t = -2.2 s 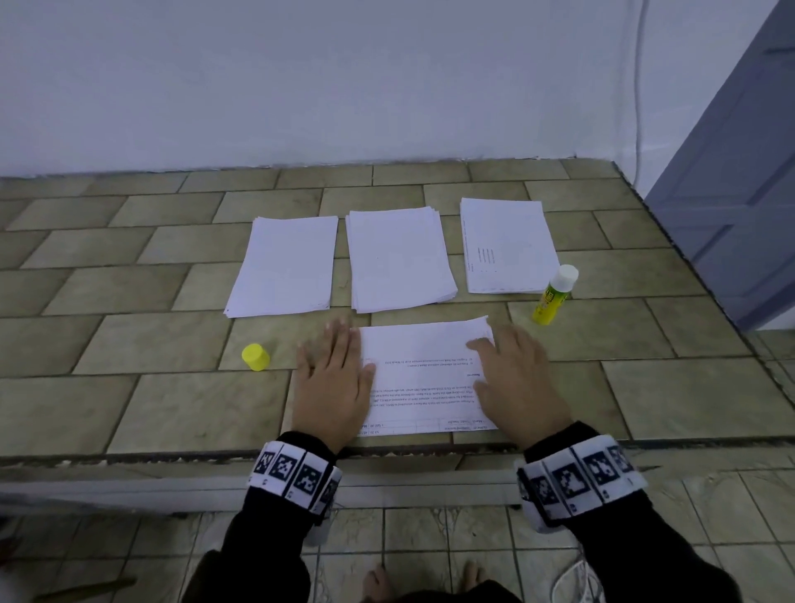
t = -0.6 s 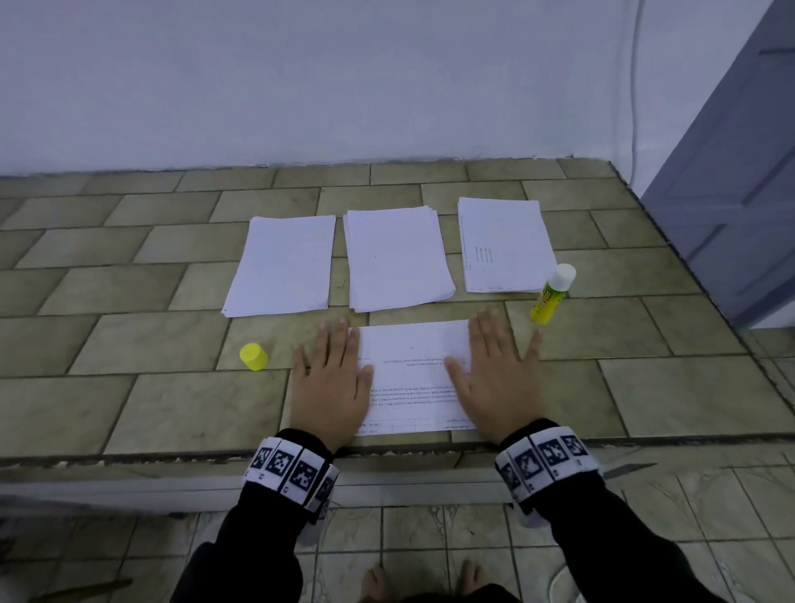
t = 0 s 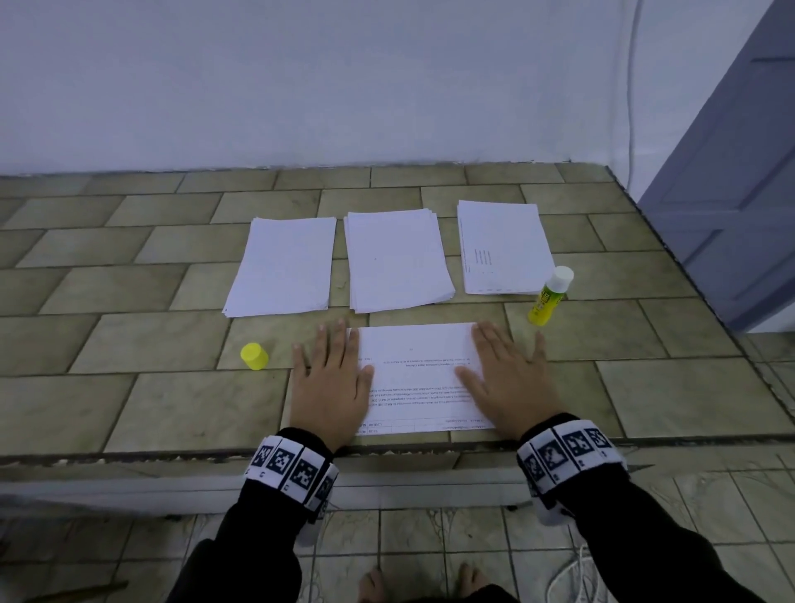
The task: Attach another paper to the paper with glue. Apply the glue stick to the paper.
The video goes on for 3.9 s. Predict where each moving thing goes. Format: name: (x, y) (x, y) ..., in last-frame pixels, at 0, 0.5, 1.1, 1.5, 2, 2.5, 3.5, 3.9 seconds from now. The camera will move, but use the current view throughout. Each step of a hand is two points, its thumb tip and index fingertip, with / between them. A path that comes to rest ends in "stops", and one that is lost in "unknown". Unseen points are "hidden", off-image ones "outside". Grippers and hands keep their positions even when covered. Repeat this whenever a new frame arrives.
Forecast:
paper printed with long lines of text: (414, 378) (419, 379) (416, 324) (405, 259) (397, 259) stops
left hand: (367, 363)/(354, 329) (370, 361)/(349, 328) (378, 361)/(340, 311) (380, 363)/(347, 314) (384, 369)/(354, 323) (352, 302)/(326, 273) (314, 293)/(290, 282) (295, 247)/(279, 244)
right hand: (463, 363)/(475, 324) (474, 336)/(472, 322) (488, 271)/(484, 273) (461, 273)/(454, 265) (446, 282)/(446, 275) (500, 247)/(511, 220) (537, 301)/(551, 292) (536, 300)/(551, 291)

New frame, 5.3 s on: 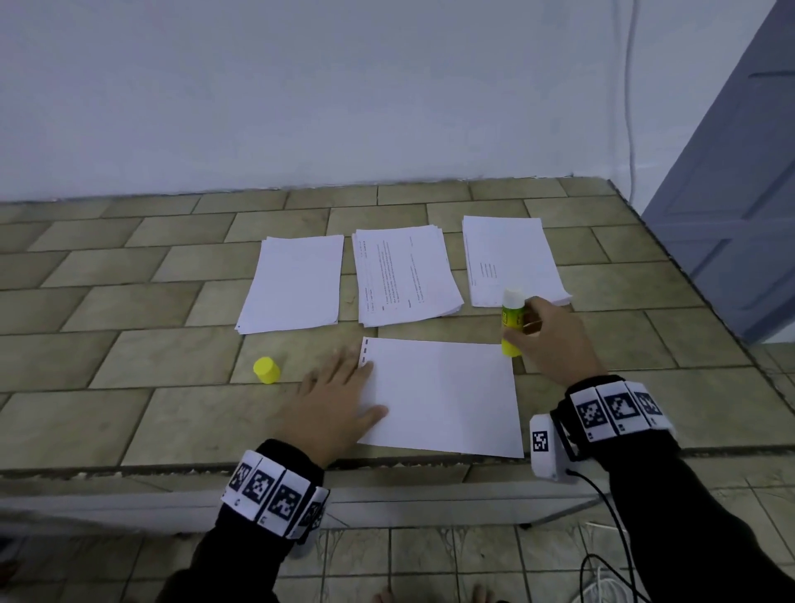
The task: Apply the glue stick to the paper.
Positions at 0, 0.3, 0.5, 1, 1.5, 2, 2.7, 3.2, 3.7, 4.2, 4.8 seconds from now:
yellow glue stick: (512, 323) (497, 319) (473, 322) (391, 320) (372, 326) (467, 327) (402, 360) (427, 362) (493, 370) (370, 417) (499, 406)
left hand: (383, 400)/(368, 354) (381, 387)/(365, 346) (394, 393)/(371, 345) (393, 397)/(363, 350) (393, 396)/(361, 347) (390, 398)/(359, 348) (403, 403)/(358, 347) (405, 409)/(358, 347) (364, 387)/(362, 346) (367, 395)/(358, 346) (364, 384)/(364, 351)
right hand: (503, 328)/(511, 315) (487, 329)/(492, 315) (466, 331)/(470, 315) (386, 339)/(394, 324) (367, 339)/(375, 320) (463, 339)/(475, 329) (394, 374)/(403, 369) (421, 376)/(432, 372) (483, 371)/(494, 375) (364, 432)/(363, 406) (488, 419)/(495, 415)

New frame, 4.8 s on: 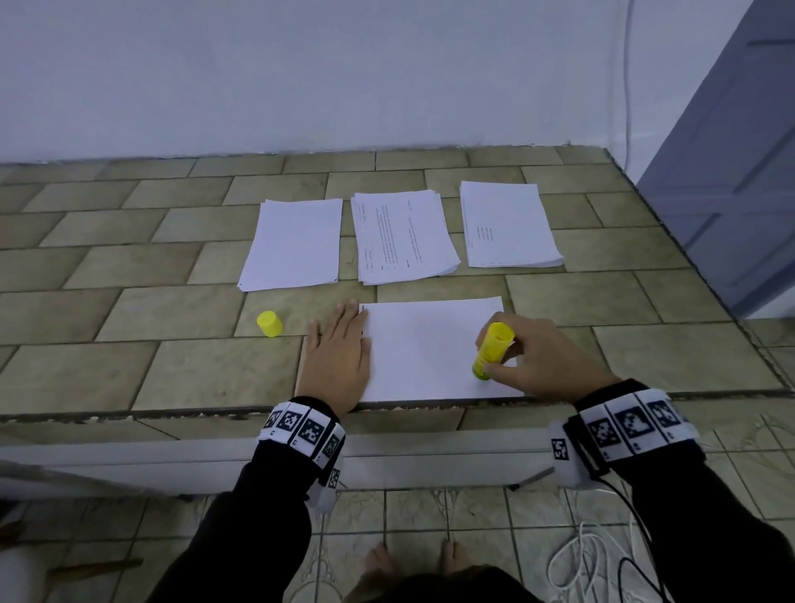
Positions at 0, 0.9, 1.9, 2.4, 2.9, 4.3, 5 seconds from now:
yellow glue stick: (493, 351) (374, 329) (433, 351) (434, 282) (497, 336) (536, 279) (569, 263)
left hand: (364, 336)/(363, 308) (365, 343)/(364, 309) (403, 357)/(360, 305) stops
right hand: (483, 364)/(489, 360) (373, 348)/(376, 334) (428, 369)/(421, 354) (432, 305)/(434, 293) (491, 358)/(482, 338) (534, 300)/(533, 280) (550, 255)/(596, 233)

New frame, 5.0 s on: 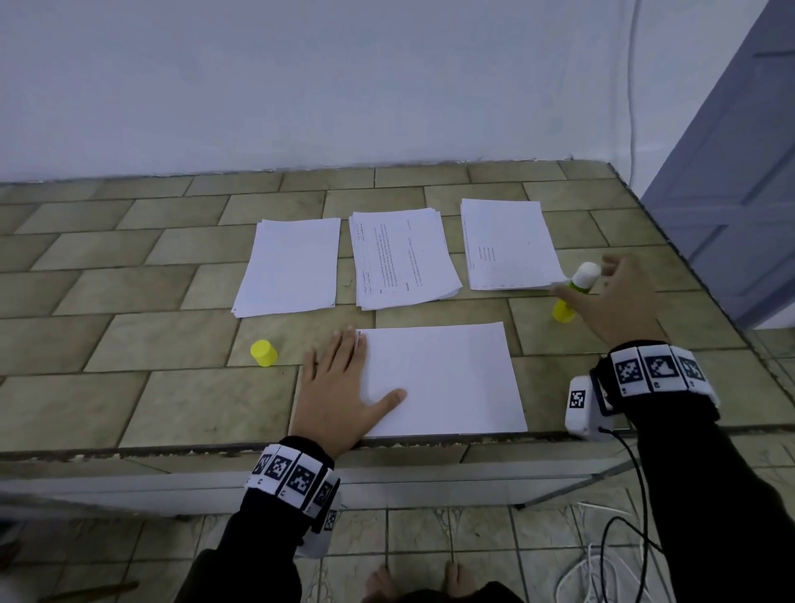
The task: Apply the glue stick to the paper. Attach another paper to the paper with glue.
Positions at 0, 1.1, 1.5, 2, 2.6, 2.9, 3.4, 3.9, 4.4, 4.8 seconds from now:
paper printed with a short list: (509, 244) (509, 244) (506, 234) (503, 237) (427, 233) (406, 325) (412, 286) (431, 350) (437, 370) (437, 375)
left hand: (400, 388)/(360, 332) (380, 377)/(369, 334) (388, 381)/(370, 336) (386, 374)/(373, 330) (331, 325)/(339, 314) (346, 304)/(345, 303) (364, 324)/(351, 291) (368, 352)/(375, 343) (377, 375)/(376, 362) (377, 382)/(375, 363)
right hand: (556, 280)/(603, 257) (509, 261)/(506, 263) (488, 264)/(519, 250) (491, 270)/(503, 268) (451, 277)/(460, 276) (451, 355)/(458, 351) (480, 311)/(482, 290) (493, 359)/(485, 329) (501, 383)/(490, 349) (502, 394)/(492, 354)

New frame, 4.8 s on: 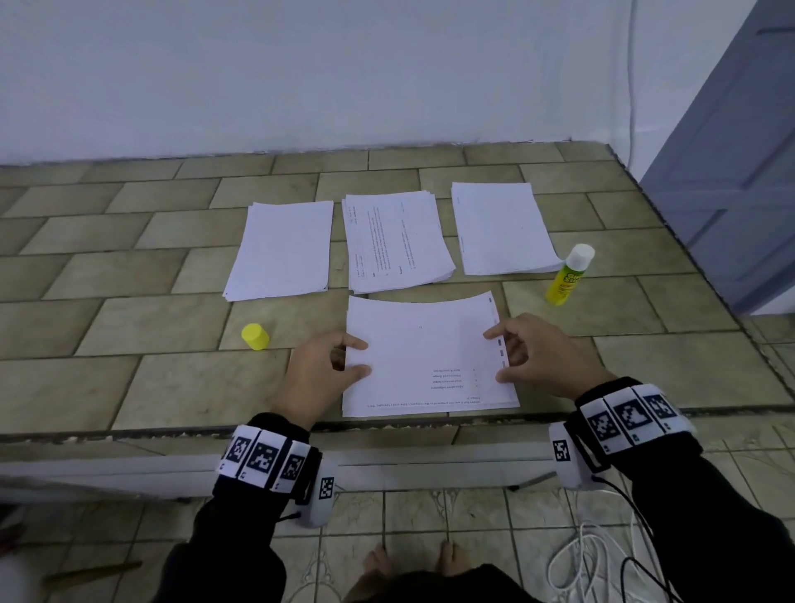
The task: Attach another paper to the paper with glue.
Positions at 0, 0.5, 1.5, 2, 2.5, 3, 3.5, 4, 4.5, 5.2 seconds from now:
left hand: (368, 365)/(366, 346) (369, 371)/(367, 350) (366, 374)/(364, 359) (373, 343)/(360, 312) (371, 344)/(359, 312) (372, 345)/(360, 319) (371, 344)/(360, 316) (371, 345)/(360, 313) (373, 348)/(359, 324) (382, 343)/(356, 311)
right hand: (494, 377)/(484, 337) (499, 382)/(486, 340) (496, 383)/(487, 340) (433, 347)/(437, 317) (457, 351)/(472, 310) (397, 350)/(403, 309) (474, 330)/(478, 298) (454, 343)/(468, 307) (387, 369)/(397, 329) (461, 319)/(460, 297)

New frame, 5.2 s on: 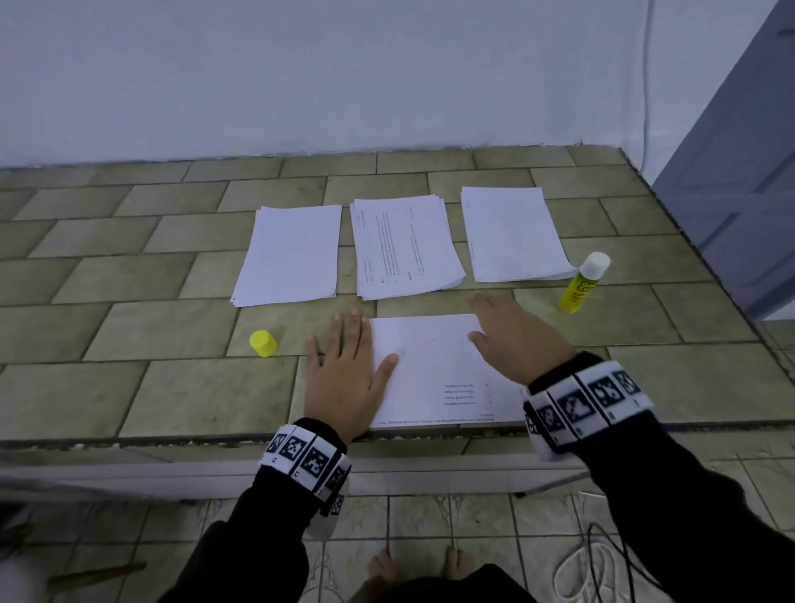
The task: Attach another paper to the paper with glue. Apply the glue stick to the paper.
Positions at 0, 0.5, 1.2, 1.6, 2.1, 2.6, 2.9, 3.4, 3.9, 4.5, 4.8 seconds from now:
paper printed with a short list: (435, 370) (443, 372) (410, 244) stops
blank paper with punched edge: (291, 255) (291, 255) (291, 255) (291, 255) (291, 255) (291, 255) (291, 255) (297, 248) (356, 189) (453, 367) (453, 368)
left hand: (392, 353)/(364, 318) (396, 356)/(365, 315) (391, 354)/(363, 315) (389, 352)/(367, 316) (376, 339)/(360, 315) (323, 259)/(289, 249) (326, 287)/(288, 270) (311, 257)/(287, 266) (366, 236)/(343, 232) (396, 413)/(429, 362) (398, 363)/(387, 320)
right hand: (473, 328)/(471, 305) (499, 311)/(495, 315) (466, 246)/(464, 252) (451, 272)/(451, 262) (457, 268)/(458, 258) (558, 259)/(624, 224) (561, 286)/(588, 280) (566, 289)/(577, 287) (565, 287)/(576, 286) (564, 287)/(576, 280) (560, 286)/(571, 281)

